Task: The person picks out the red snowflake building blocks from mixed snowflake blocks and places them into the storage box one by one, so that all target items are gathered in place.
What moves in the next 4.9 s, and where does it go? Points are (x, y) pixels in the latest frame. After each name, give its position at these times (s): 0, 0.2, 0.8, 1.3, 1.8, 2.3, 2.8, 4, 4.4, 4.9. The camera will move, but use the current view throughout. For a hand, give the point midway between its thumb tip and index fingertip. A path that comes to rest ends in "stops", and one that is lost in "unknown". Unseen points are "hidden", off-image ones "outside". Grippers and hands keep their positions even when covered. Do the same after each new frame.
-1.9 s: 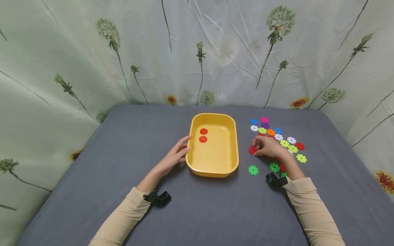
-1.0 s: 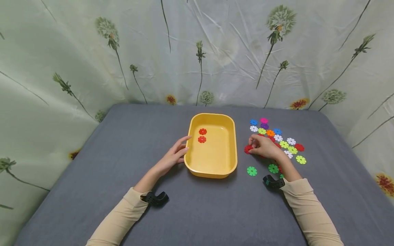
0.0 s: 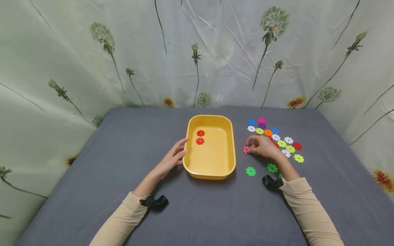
red snowflake block: (246, 150) (247, 150) (246, 150) (246, 150) (250, 138) (243, 134) (238, 132) (219, 135) (213, 137) (209, 142)
right hand: (246, 149) (246, 149) (246, 149) (245, 149) (250, 139) (243, 132) (237, 130) (217, 134) (211, 136) (206, 141)

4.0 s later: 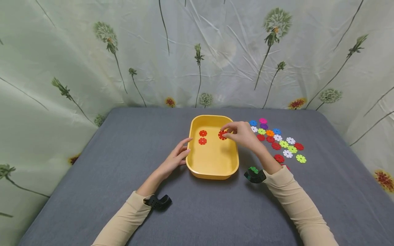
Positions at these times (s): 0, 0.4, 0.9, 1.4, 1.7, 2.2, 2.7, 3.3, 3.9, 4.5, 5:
red snowflake block: (222, 135) (216, 137) (212, 142) (208, 147) (208, 148) (205, 150) stops
right hand: (220, 134) (214, 136) (209, 141) (205, 146) (205, 147) (203, 149) (203, 151) (202, 151) (208, 144) (219, 138) (232, 135)

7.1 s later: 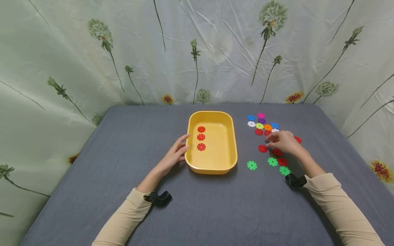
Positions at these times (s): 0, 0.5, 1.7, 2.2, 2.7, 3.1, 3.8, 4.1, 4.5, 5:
red snowflake block: (263, 148) (262, 148) (260, 147) (260, 142) (257, 137) (253, 135) (237, 131) (228, 134) (218, 138) (211, 143)
right hand: (265, 145) (263, 150) (261, 148) (261, 142) (258, 136) (254, 134) (237, 131) (227, 132) (216, 137) (208, 142)

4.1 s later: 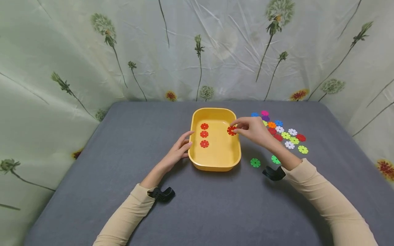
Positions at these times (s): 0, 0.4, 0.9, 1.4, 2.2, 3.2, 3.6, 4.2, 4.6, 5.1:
red snowflake block: (232, 131) (222, 135) (214, 140) (211, 146) (206, 152) stops
right hand: (231, 129) (220, 134) (212, 139) (208, 145) (204, 150) (201, 151) (204, 146) (204, 146) (204, 146) (204, 155)

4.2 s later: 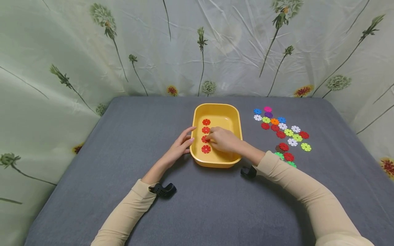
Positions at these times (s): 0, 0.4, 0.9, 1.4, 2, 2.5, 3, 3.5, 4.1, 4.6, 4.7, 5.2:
right hand: (206, 142) (206, 142) (206, 151) (205, 150) (215, 139) (226, 129) (242, 123) (259, 125) (276, 133) (283, 141) (283, 142) (282, 147)

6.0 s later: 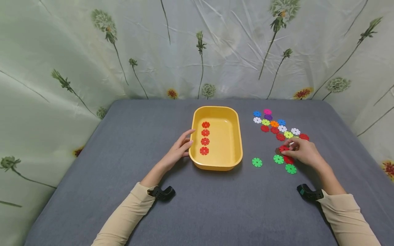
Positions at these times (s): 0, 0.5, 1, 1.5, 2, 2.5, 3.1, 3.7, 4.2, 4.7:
red snowflake block: (284, 149) (283, 147) (281, 146) (278, 145) (273, 143) (268, 142) (262, 138) (249, 137) (240, 138) (232, 140)
right hand: (282, 150) (282, 147) (281, 146) (278, 144) (273, 144) (268, 142) (261, 138) (248, 137) (239, 138) (231, 139)

